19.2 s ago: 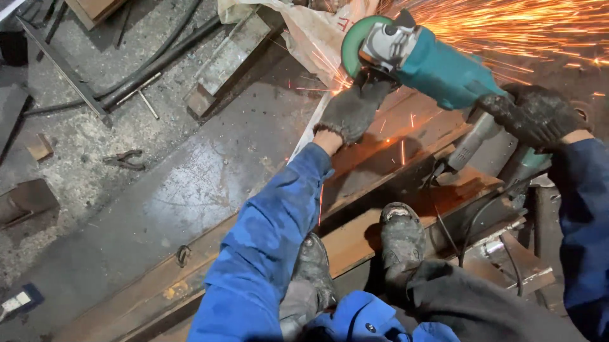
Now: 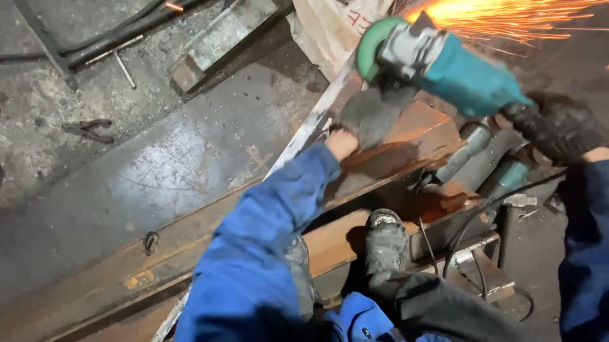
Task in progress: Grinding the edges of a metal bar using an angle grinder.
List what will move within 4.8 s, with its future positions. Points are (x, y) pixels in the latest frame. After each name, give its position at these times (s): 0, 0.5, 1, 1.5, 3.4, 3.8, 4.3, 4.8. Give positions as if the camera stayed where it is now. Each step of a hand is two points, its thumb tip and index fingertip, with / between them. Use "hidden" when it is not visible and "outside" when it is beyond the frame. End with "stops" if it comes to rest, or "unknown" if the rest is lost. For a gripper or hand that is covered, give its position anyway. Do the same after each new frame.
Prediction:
teal angle grinder with green disc: (455, 71) (410, 115) (396, 127) (411, 109) (362, 172) (357, 177) (339, 191) (343, 188)
left hand: (401, 102)/(397, 98) (374, 145)/(366, 146) (356, 164)/(348, 173) (375, 137)/(367, 136) (328, 208)/(327, 219) (322, 220)/(316, 231) (314, 227)/(309, 235) (315, 219)/(311, 216)

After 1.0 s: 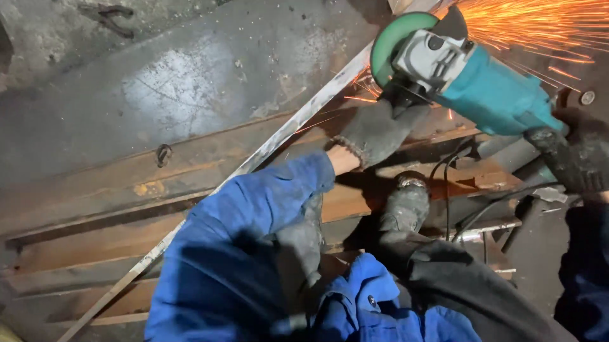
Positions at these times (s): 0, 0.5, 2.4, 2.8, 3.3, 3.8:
teal angle grinder with green disc: (473, 84) (497, 66) (415, 128) (407, 132) (388, 142) (397, 139)
left hand: (419, 115)/(399, 125) (452, 88)/(435, 88) (373, 157)/(364, 170) (361, 169)/(347, 180) (350, 175)/(339, 182) (355, 166)/(347, 163)
right hand: (541, 143)/(555, 122) (540, 129)/(566, 116) (511, 156)/(521, 135) (466, 174)/(490, 154) unknown

